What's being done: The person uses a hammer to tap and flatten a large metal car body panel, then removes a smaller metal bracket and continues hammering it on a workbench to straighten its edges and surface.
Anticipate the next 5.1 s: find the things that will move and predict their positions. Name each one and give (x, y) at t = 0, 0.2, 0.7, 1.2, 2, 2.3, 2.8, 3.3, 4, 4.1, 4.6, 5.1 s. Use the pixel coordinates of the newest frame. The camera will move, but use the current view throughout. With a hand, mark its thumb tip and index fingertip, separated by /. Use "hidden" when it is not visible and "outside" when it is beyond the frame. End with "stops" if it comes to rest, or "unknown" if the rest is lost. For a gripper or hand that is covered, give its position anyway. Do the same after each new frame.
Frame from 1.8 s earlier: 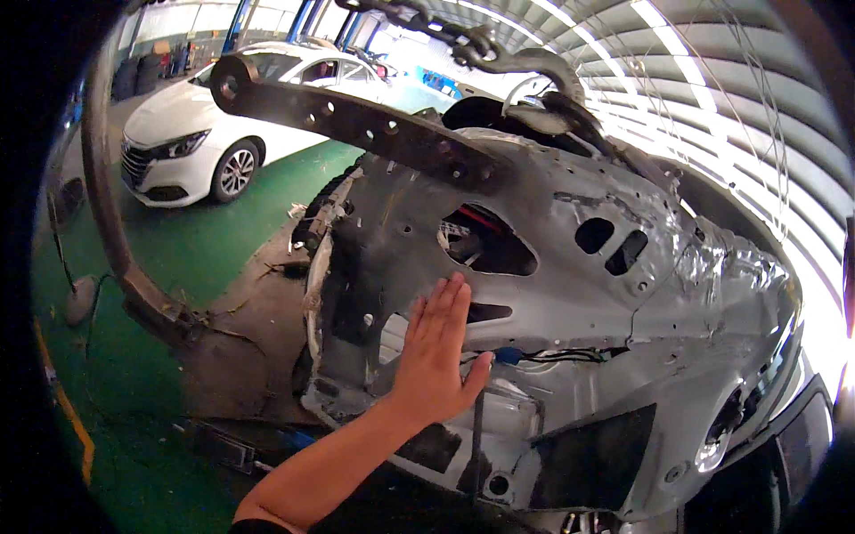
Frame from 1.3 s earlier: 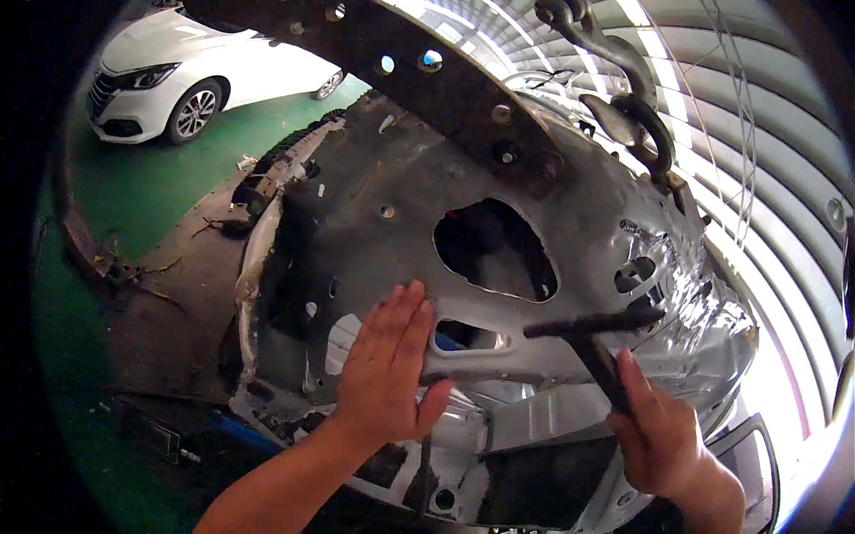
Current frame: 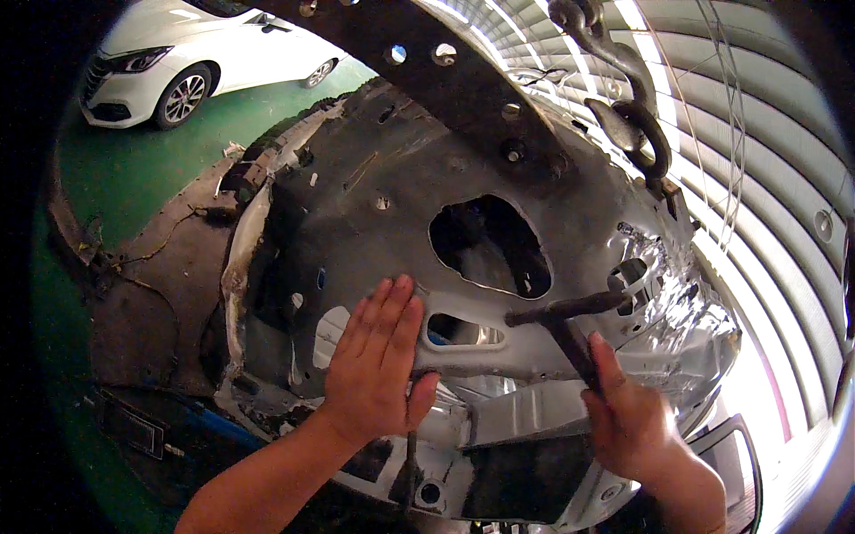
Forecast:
body hammer with dark handle: (572, 344) (709, 366) (562, 361) (607, 367) hidden hidden hidden hidden (429, 450) (428, 458) (474, 495) (475, 477)
left hand: (431, 370)/(415, 297) (430, 369)/(414, 296) (428, 366)/(412, 297) (426, 366)/(408, 294) (508, 407)/(524, 341) (419, 358)/(374, 284) (443, 369)/(406, 285) (428, 419)/(397, 338) (440, 414)/(418, 319) (453, 397)/(427, 305) (446, 388)/(440, 313) (385, 323)/(346, 277)
right hand: (594, 409)/(599, 339) (642, 418)/(682, 353) (566, 407)/(583, 354) (595, 416)/(630, 362) outside outside outside outside/(448, 533) (433, 485)/(421, 482) (426, 492)/(417, 492) outside/(452, 532) (549, 469)/(555, 444)

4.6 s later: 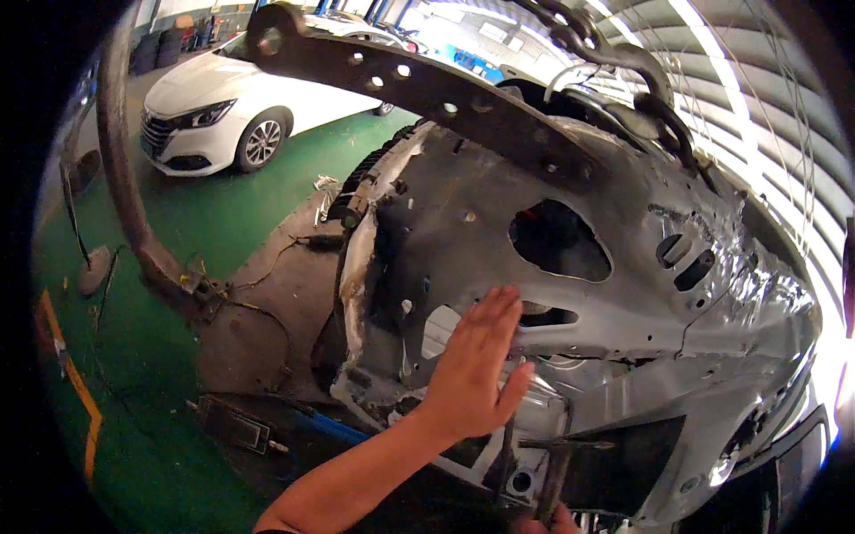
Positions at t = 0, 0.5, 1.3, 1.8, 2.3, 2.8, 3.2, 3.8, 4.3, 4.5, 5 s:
body hammer with dark handle: (554, 478) (546, 448) (511, 321) (441, 414) (478, 384) (530, 489) (536, 499) (545, 516) (487, 254) (505, 204) (476, 243)
left hand: (522, 365)/(514, 301) (474, 317)/(438, 281) (470, 323)/(437, 282) (466, 320)/(436, 282) (464, 327)/(434, 286) (487, 323)/(455, 286) (534, 289)/(471, 238) (498, 347)/(459, 280) (505, 349)/(444, 286) stops
right hand: (530, 517)/(529, 515) (613, 441)/(617, 415) (583, 377)/(599, 361) (550, 427)/(551, 397) (580, 372)/(593, 357) (532, 529)/(545, 521) outside outside (609, 318)/(516, 265) (580, 289)/(469, 252) (599, 287)/(501, 251)

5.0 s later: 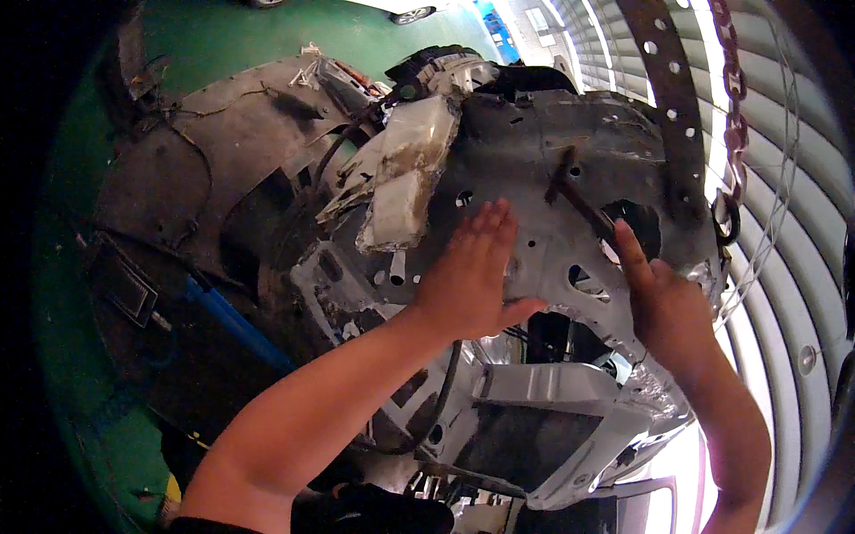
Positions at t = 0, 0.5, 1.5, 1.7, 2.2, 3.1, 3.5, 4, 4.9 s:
body hammer with dark handle: (589, 214) (588, 190) (595, 237) (523, 448) (367, 526) (353, 520) (347, 517) (397, 497) (458, 346)
left hand: (538, 311)/(511, 225) (536, 313)/(510, 225) (525, 307)/(509, 225) (532, 306)/(511, 242) (708, 480)/(676, 472) (723, 484)/(685, 466) (527, 291)/(527, 222) (433, 284)/(436, 238) (394, 233)/(401, 216)
right hand: (659, 300)/(624, 237) (659, 306)/(633, 228) (630, 345)/(633, 278) (518, 491)/(538, 467) outside outside outside outside/(388, 531) (453, 350)/(448, 334)

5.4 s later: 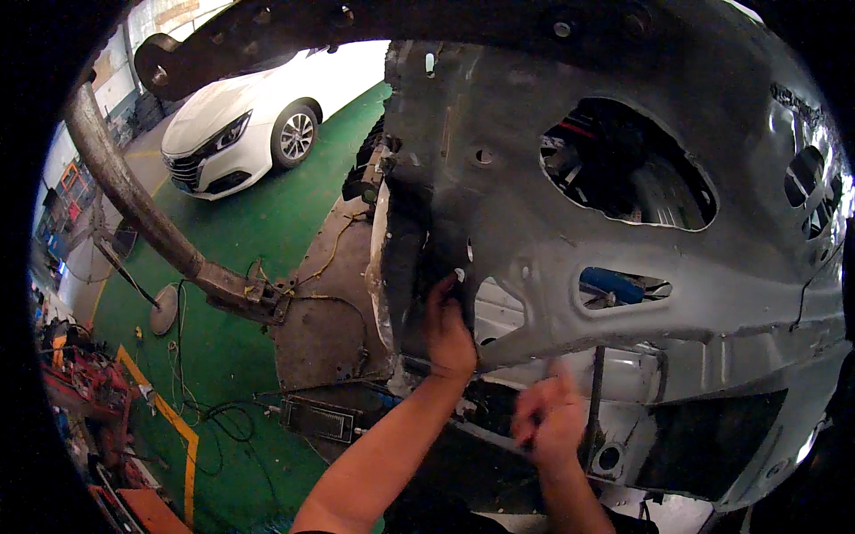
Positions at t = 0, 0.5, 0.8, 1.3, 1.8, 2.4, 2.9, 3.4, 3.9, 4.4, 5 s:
body hammer with dark handle: (545, 380) (537, 374) (568, 366) (557, 366) (558, 369) (532, 509) (482, 530) (488, 527) (522, 503) (483, 349) (407, 338)
left hand: (450, 304)/(449, 280) (444, 303)/(446, 281) (450, 302)/(451, 278) (460, 299)/(462, 276) (459, 302)/(457, 280) (430, 290)/(446, 274) (401, 275)/(427, 255) (441, 241)/(451, 219) (414, 297)/(397, 236) (395, 228)/(381, 215) (382, 236)/(389, 217)
right hand: (541, 389)/(542, 358) (541, 387)/(542, 358) (569, 383)/(569, 356) (573, 353)/(562, 357) (565, 362)/(556, 355) outside/(532, 512) outside outside/(495, 529) outside/(545, 517) (517, 417)/(524, 374) (449, 427)/(452, 382)

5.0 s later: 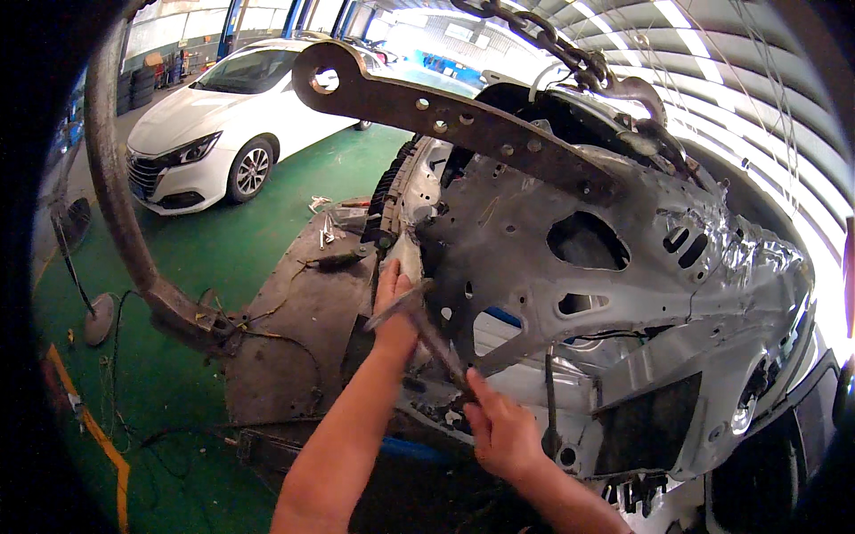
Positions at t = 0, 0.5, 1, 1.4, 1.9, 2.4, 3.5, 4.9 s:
body hammer with dark handle: (437, 346) (404, 367) (405, 376) (369, 403) (430, 448) (526, 489) (528, 389) (550, 390)
left hand: (401, 274)/(400, 261) (395, 272)/(396, 258) (397, 274)/(396, 263) (387, 275)/(391, 260) (388, 276)/(394, 266) (389, 261)/(408, 268) (403, 261)/(414, 271) (400, 259)/(410, 271)
right hand: (470, 411)/(472, 375) (467, 416)/(468, 379) (469, 412)/(468, 377) (457, 433)/(447, 394) (472, 493)/(478, 462) (515, 525)/(502, 522) (552, 418)/(528, 429) (549, 426)/(548, 437)

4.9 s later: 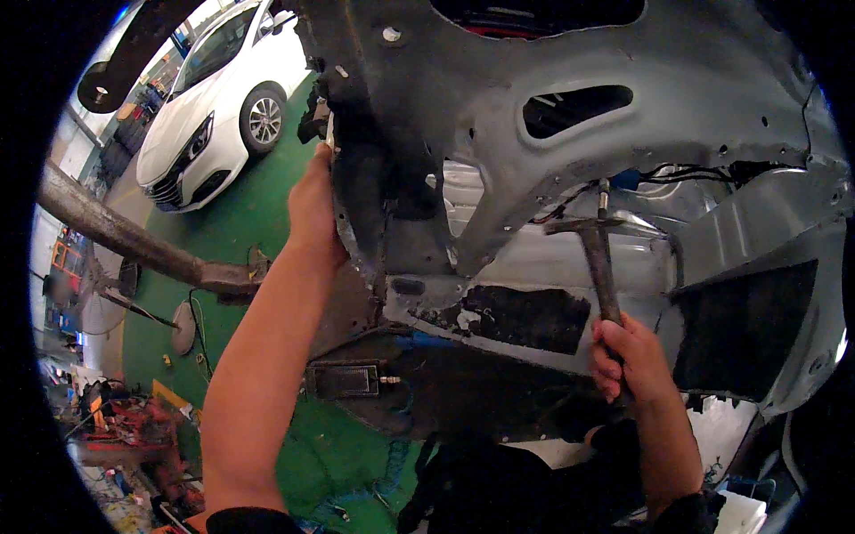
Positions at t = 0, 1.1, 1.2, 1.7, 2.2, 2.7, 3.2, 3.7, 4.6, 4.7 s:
body hammer with dark handle: (601, 271) (635, 482) (639, 478) (640, 471) (641, 461) (640, 466) (629, 465) (621, 455) (618, 464) (613, 465)
left hand: (327, 144)/(358, 150) (317, 305)/(320, 282) (433, 379)/(423, 355) (579, 347)/(568, 298) (578, 357)/(566, 294) (672, 214)/(735, 123) (596, 261)/(662, 161) unknown
right hand: (601, 330)/(601, 346) (618, 494)/(615, 504) (622, 493)/(618, 503) (624, 487)/(623, 499) (626, 491)/(626, 481) (630, 479)/(623, 487) (617, 479)/(609, 489) (610, 472)/(598, 483) (606, 486)/(594, 492) (602, 485)/(591, 490)

